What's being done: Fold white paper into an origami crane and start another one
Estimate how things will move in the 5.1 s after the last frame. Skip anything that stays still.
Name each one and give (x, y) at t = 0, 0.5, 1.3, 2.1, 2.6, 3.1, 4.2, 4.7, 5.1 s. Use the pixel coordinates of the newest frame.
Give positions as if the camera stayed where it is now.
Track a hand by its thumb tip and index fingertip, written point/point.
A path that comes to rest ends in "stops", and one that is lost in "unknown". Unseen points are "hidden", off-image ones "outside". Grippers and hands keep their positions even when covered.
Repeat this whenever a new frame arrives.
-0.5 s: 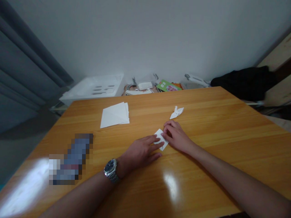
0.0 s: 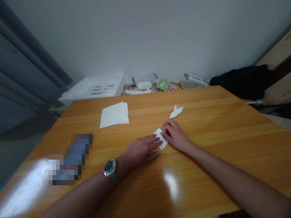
partly folded white paper square: (160, 138) (160, 138) (160, 138) (160, 138) (160, 138) (157, 133) stops
left hand: (160, 154)/(163, 144) (159, 155)/(164, 145) (159, 155)/(165, 145) (158, 160)/(165, 148) (159, 160)/(165, 146) (155, 154)/(161, 141) (155, 154)/(161, 142) (155, 155)/(160, 144) (155, 157)/(160, 140)
right hand: (163, 132)/(165, 133) (162, 132)/(164, 133) (162, 132)/(164, 133) (162, 132)/(164, 133) (162, 132)/(164, 133) (165, 137)/(158, 133) (165, 134)/(159, 130) stops

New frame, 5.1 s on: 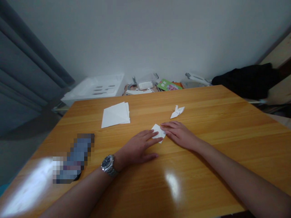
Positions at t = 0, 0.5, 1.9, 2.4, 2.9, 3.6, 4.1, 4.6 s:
left hand: (157, 157)/(162, 140) (157, 156)/(161, 140) (156, 155)/(161, 142) (155, 156)/(160, 145) (155, 150)/(158, 139) (156, 150)/(160, 136) (156, 146)/(158, 138) (155, 142)/(156, 140)
right hand: (166, 133)/(160, 129) (168, 137)/(160, 134) (170, 145)/(160, 138) (170, 147)/(160, 141) (169, 146)/(160, 140) (168, 142)/(161, 137) (166, 141)/(160, 136) (165, 142)/(159, 139)

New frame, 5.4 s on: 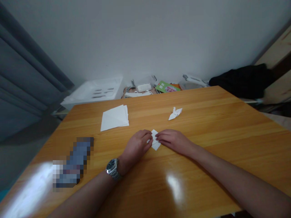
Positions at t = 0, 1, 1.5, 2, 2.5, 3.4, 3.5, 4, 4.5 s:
left hand: (152, 140)/(153, 139) (157, 153)/(161, 144) (158, 155)/(163, 144) (158, 155)/(162, 144) (159, 155)/(164, 145) (159, 155)/(165, 144) (159, 155)/(164, 144) (158, 155)/(164, 145) (158, 155)/(160, 143)
right hand: (160, 142)/(157, 142) (165, 141)/(158, 136) (166, 139)/(158, 134) (166, 140)/(158, 135) (167, 140)/(158, 135) (166, 139)/(159, 135) (166, 139)/(159, 135) stops

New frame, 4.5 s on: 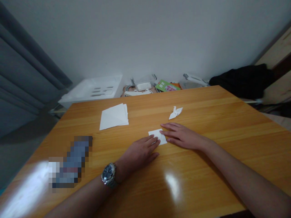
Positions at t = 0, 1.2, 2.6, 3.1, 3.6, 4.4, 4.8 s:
left hand: (158, 154)/(160, 143) (158, 154)/(162, 142) (158, 156)/(160, 140) (157, 154)/(160, 140) (154, 146)/(154, 134) (156, 150)/(159, 138) (155, 149)/(159, 139)
right hand: (168, 140)/(160, 133) (167, 137)/(160, 128) (165, 135)/(160, 125) (166, 138)/(158, 129) (166, 144)/(159, 134) (165, 144)/(158, 137) (164, 141)/(156, 134)

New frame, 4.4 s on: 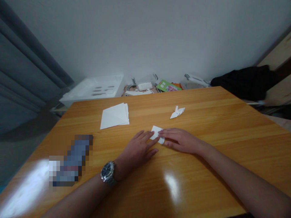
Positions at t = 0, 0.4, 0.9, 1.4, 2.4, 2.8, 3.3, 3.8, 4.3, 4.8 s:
left hand: (156, 150)/(160, 138) (156, 150)/(159, 139) (157, 155)/(162, 143) (159, 158)/(165, 144) (158, 157)/(163, 144) (158, 155)/(161, 144) (153, 145)/(155, 138) (153, 144)/(155, 139) (154, 143)/(156, 141) (155, 146)/(157, 141)

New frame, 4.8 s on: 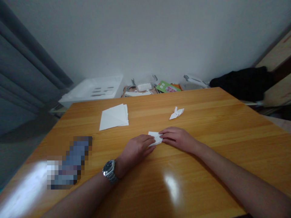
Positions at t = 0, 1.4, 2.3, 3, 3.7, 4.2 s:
left hand: (154, 147)/(156, 142) (157, 152)/(161, 143) (154, 148)/(158, 139) (156, 150)/(160, 141) (157, 156)/(163, 146) (159, 157)/(164, 146)
right hand: (163, 140)/(160, 140) (165, 134)/(161, 133) (168, 142)/(161, 138) (165, 138)/(162, 139) (164, 135)/(163, 135) (164, 134)/(165, 134)

